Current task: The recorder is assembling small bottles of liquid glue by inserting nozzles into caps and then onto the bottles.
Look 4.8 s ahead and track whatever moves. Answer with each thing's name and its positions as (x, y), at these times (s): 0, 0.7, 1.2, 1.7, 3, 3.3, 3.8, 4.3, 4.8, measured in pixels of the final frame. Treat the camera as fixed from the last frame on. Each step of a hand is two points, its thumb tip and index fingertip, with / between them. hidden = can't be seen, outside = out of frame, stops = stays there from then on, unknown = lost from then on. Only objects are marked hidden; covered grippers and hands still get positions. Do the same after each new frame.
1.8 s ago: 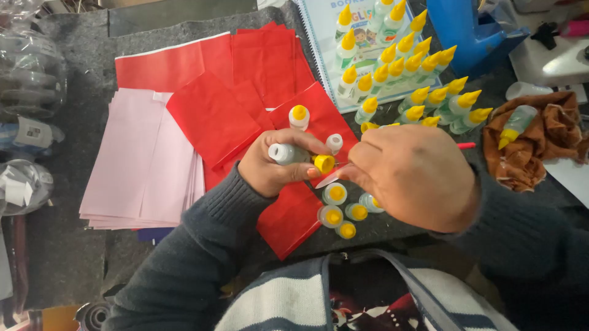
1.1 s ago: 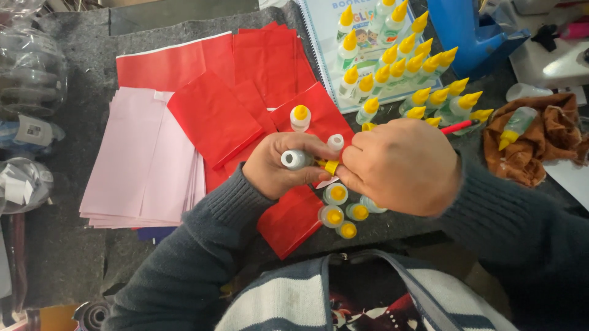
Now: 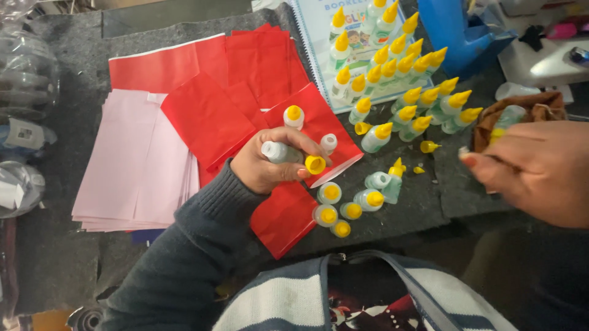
small clear glue bottle: (277, 152) (286, 147) (283, 149) (281, 151) (281, 152) (279, 156) (278, 156) (289, 159) (292, 163)
yellow nozzle cap: (315, 165) (322, 159) (319, 161) (318, 164) (316, 164) (315, 169) (316, 168) (308, 155) (290, 162)
thin red-handled tool: (469, 161) (557, 146) (551, 137) (538, 145) (418, 159) hidden hidden hidden hidden
left hand: (304, 175)/(311, 152) (312, 167)/(318, 147) (310, 171)/(317, 150) (308, 174)/(316, 154) (305, 173)/(314, 151) (304, 179)/(312, 157) (303, 177)/(311, 139) (310, 165)/(304, 148) (315, 172)/(303, 150)
right hand: (465, 170)/(493, 177) (545, 151)/(547, 146) (525, 144)/(545, 142) (519, 156)/(534, 149) (425, 159)/(427, 137) (336, 190)/(325, 159) (314, 177)/(310, 158) (312, 168)/(293, 136) (304, 168)/(286, 149)

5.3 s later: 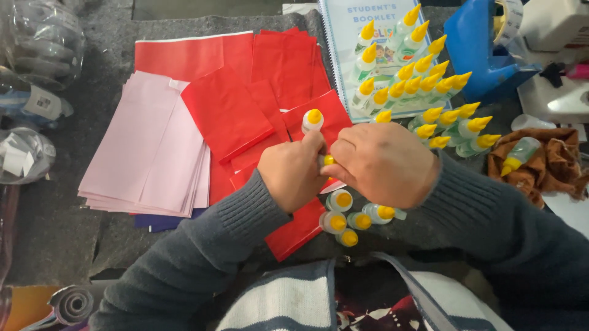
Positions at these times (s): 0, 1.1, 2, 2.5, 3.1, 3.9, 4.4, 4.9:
small clear glue bottle: (320, 163) (335, 162) (336, 173) (328, 146) (347, 151) (334, 155) (332, 154) (327, 157)
yellow nozzle cap: (329, 161) (360, 162) (360, 173) (351, 140) (362, 142) (353, 150) (351, 151) (346, 157)
small yellow tip cover: (437, 187) (437, 187) (437, 187) (437, 187) (437, 181) (381, 149) (367, 149) (361, 156)
left hand: (329, 164)/(317, 149) (337, 177)/(342, 150) (343, 193)/(345, 161) (341, 159)/(331, 134) (349, 164)/(354, 141) (333, 158)/(345, 150) (331, 153)/(344, 150) (332, 162)/(337, 155)
right hand: (327, 174)/(342, 159) (362, 178)/(362, 156) (351, 189)/(370, 179) (403, 142)/(404, 152) (441, 188)/(443, 179) (382, 159)/(386, 142) (373, 156)/(370, 139) (364, 165)/(366, 146)

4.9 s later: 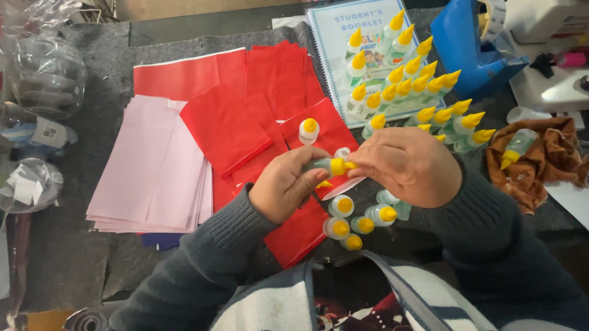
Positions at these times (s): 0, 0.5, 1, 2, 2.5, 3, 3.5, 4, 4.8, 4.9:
small clear glue bottle: (319, 168) (328, 162) (335, 169) (332, 169) (329, 165) (337, 169) (368, 136) (365, 133) (366, 133) (369, 130)
yellow nozzle cap: (338, 166) (347, 156) (345, 161) (333, 154) (329, 148) (346, 145) (354, 152) hidden hidden hidden
small yellow tip cover: (351, 165) (362, 150) (355, 150) (334, 140) (328, 133) (350, 136) hidden hidden hidden hidden
left hand: (324, 173)/(330, 165) (328, 168)/(340, 153) (335, 180)/(340, 175) (336, 186)/(342, 159) (332, 179)/(338, 154) (340, 185)/(329, 137) (351, 168)/(344, 128) (359, 153)/(357, 128) (360, 153)/(357, 131) (365, 151)/(359, 123)
right hand: (355, 174)/(354, 156) (349, 181)/(346, 148) (361, 168)/(353, 152) (387, 136)/(374, 133) (383, 153)/(390, 158) (351, 188)/(332, 163) (361, 151)/(366, 131) (365, 142)/(365, 129) (364, 141)/(368, 130) (369, 138)/(370, 129)

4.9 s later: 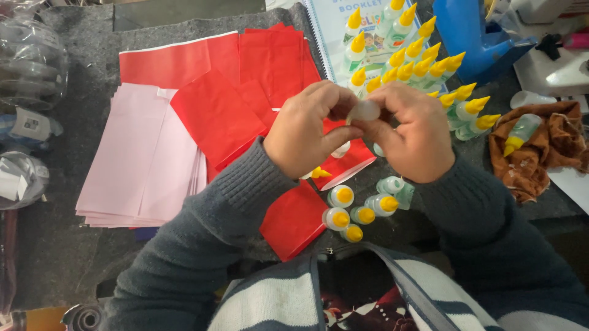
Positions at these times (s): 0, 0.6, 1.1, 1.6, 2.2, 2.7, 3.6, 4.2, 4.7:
small clear glue bottle: (364, 113) (392, 101) (379, 107) (371, 112) (364, 117) stops
left hand: (359, 135)/(353, 106) (366, 140)/(367, 127) (358, 143)/(362, 130) (361, 135)/(362, 108) (356, 136)/(349, 120) stops
right hand: (363, 122)/(365, 112) (390, 104)/(390, 97) (372, 113)/(380, 106) (361, 124)/(372, 111) (359, 126)/(366, 114) stops

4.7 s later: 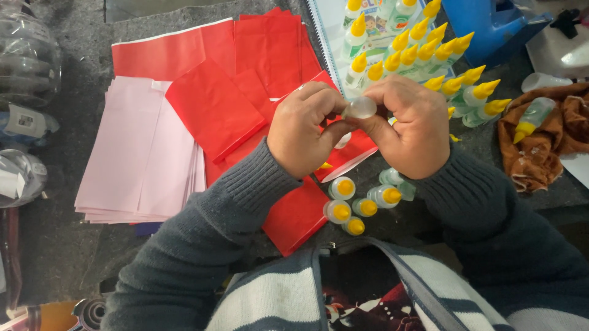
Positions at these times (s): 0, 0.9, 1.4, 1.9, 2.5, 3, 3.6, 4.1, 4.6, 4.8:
small clear glue bottle: (361, 109) (362, 105) (362, 104) (362, 104) (374, 105) (405, 79) (348, 104) (350, 123) (345, 132) (339, 125)
yellow nozzle cap: hidden hidden hidden hidden (351, 123) (381, 80) (350, 87) (374, 115) (367, 132) (366, 121)
small yellow tip cover: hidden hidden hidden hidden hidden (362, 81) (351, 71) (392, 109) (386, 115) (384, 118)
left hand: (352, 127)/(346, 112) (350, 128)/(348, 110) (349, 126)/(349, 108) (349, 127)/(353, 101) (356, 143)/(360, 92) (358, 130)/(356, 76) (352, 117)/(356, 89) (363, 140)/(365, 106) (352, 150)/(353, 115) (355, 145)/(349, 108)
right hand: (352, 114)/(365, 103) (354, 113)/(363, 103) (355, 113)/(364, 102) (354, 115)/(360, 86) (365, 119)/(380, 89) (427, 75)/(413, 62) (433, 76)/(411, 81) (395, 117)/(394, 99) (368, 115)/(390, 122) (416, 73)/(408, 103)

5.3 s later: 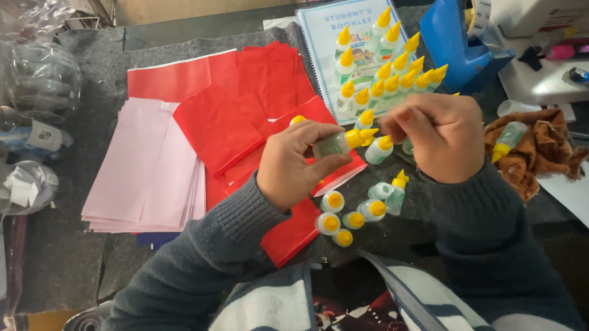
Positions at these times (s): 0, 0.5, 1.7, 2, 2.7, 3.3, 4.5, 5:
small clear glue bottle: (330, 145) (324, 138) (324, 43) (333, 47) (325, 48) stops
yellow nozzle cap: (353, 138) (346, 133) (325, 31) (334, 36) (326, 34) stops
small yellow tip cover: (369, 132) (362, 128) (326, 23) (336, 27) (328, 25) stops
left hand: (346, 162)/(340, 132) (338, 154)/(334, 127) (328, 45)/(321, 29) (334, 52)/(327, 35) (288, 42)/(281, 27) (283, 101)/(280, 82) (275, 138)/(266, 134) (272, 140)/(265, 136)
right hand: (392, 111)/(389, 126) (395, 103)/(402, 131) (442, 77)/(435, 79) (462, 80)/(458, 102) (444, 86)/(441, 90) (425, 148)/(432, 148) outside (382, 2)/outside

